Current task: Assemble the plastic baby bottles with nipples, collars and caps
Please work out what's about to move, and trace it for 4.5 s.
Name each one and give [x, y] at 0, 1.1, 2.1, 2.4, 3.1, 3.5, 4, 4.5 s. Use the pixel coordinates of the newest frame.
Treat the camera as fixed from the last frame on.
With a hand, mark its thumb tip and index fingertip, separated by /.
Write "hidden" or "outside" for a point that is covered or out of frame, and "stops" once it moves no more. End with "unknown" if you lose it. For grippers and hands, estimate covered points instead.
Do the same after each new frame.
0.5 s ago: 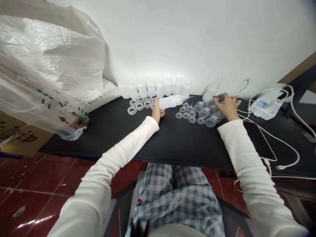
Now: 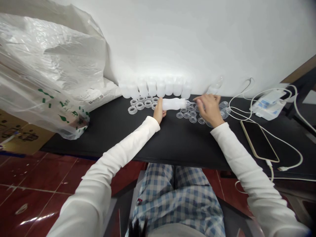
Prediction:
frosted plastic baby bottle: [172, 104] [173, 106] [172, 106] [173, 105] [170, 93] [177, 90] [196, 90] [198, 90]
translucent screw collar: [183, 103] [185, 108] [185, 107] [185, 106] [204, 96] [207, 95] [207, 94] [204, 95]
clear silicone nipple: [189, 103] hidden [189, 107] [190, 107] [209, 95] [213, 94] [212, 93] [209, 95]
left hand: [161, 94]/[165, 106] [164, 94]/[165, 107] [164, 94]/[164, 108] [163, 94]/[164, 108] [169, 95]/[168, 99] [183, 98]/[173, 91] [194, 100]/[193, 93] [194, 95]/[196, 92]
right hand: [198, 100]/[194, 101] [182, 112]/[182, 105] [185, 110]/[185, 106] [183, 113]/[183, 101] [200, 100]/[207, 89] [203, 98]/[213, 89] [205, 97]/[214, 88] [200, 99]/[205, 90]

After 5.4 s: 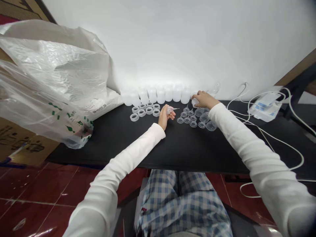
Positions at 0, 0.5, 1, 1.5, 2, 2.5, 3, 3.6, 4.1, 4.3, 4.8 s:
translucent screw collar: [169, 110] [170, 111] [173, 112] [175, 107] [177, 112] [175, 115] [176, 117] [173, 109] [172, 118] [167, 119] [151, 119]
clear silicone nipple: [174, 109] [174, 112] [177, 108] [179, 107] [180, 112] [178, 114] [180, 116] [195, 106] [192, 106] [184, 107] [177, 113]
left hand: [167, 101]/[172, 109] [167, 103]/[173, 110] [175, 106]/[175, 107] [179, 110]/[175, 105] [180, 106]/[177, 112] [176, 103]/[175, 116] [176, 105]/[177, 119] [174, 105]/[167, 107] [175, 120]/[173, 115] [169, 122]/[168, 118] [152, 120]/[151, 117]
right hand: [195, 105]/[192, 99] [199, 91]/[199, 88] [197, 91]/[198, 92] [187, 89]/[187, 90] [179, 110]/[181, 114] [178, 116]/[177, 116] [186, 114]/[179, 113] [194, 106]/[194, 103] [193, 108]/[191, 102] [187, 109]/[183, 104] [180, 112]/[175, 109]

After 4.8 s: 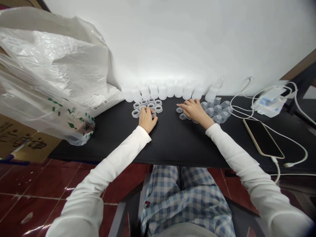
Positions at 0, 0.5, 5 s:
translucent screw collar: [153, 115] [152, 113] [159, 109]
frosted plastic baby bottle: [212, 93] [212, 93] [179, 104]
clear bottle cap: [220, 81] hidden [202, 109]
screw collar with clear nipple: [217, 86] hidden [194, 107]
right hand: [182, 108]/[177, 105] [220, 87]/[222, 76] [201, 101]/[194, 104]

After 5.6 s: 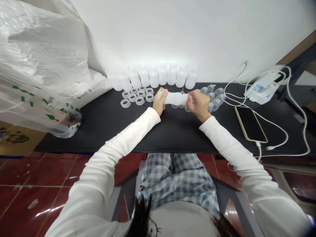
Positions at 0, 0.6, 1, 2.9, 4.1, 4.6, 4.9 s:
frosted plastic baby bottle: [174, 98] [167, 94] stops
screw collar with clear nipple: [186, 99] [179, 95] [184, 94] [180, 94] stops
left hand: [167, 87]/[166, 95] [156, 80]/[159, 89] [165, 92]/[163, 86] [156, 84]/[159, 89] [156, 84]/[161, 91] unknown
right hand: [186, 95]/[186, 97] [180, 99]/[177, 98] [187, 93]/[185, 90] [183, 95]/[182, 93] [178, 102]/[180, 91] [179, 101]/[180, 92] [181, 97]/[183, 90]

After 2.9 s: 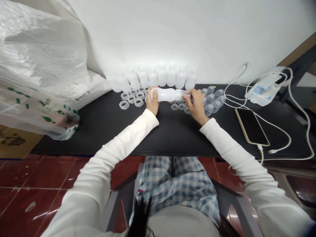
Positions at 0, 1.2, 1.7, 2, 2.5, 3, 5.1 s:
right hand: [182, 97]/[182, 94] [177, 103]/[179, 92] [178, 103]/[179, 94] [181, 99]/[182, 92] [180, 102]/[182, 92] [178, 103]/[180, 95] [181, 102]/[178, 94]

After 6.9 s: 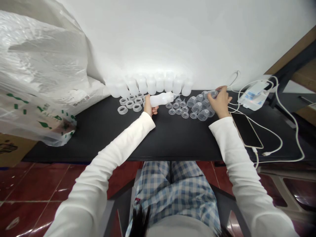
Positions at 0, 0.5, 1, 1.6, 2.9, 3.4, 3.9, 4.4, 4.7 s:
frosted plastic baby bottle: [159, 99] [159, 99] [161, 101] [165, 103] [163, 104] [164, 105] [164, 104] [164, 104] [159, 100]
screw collar with clear nipple: [171, 97] [171, 97] [173, 99] [177, 104] [177, 107] [177, 106] [177, 105] [178, 104] [183, 101]
left hand: [148, 94]/[156, 100] [148, 93]/[156, 101] [149, 91]/[157, 101] [154, 93]/[159, 103] [153, 88]/[157, 98] [153, 93]/[157, 105] [153, 92]/[159, 101] [151, 94]/[159, 100] [145, 92]/[154, 101]
right hand: [209, 93]/[214, 90] [213, 94]/[212, 94] [204, 91]/[199, 92] [179, 106]/[180, 106] [170, 113]/[169, 103] [175, 110]/[167, 105] [181, 106]/[176, 102] [176, 108]/[177, 102] [183, 104]/[181, 97]

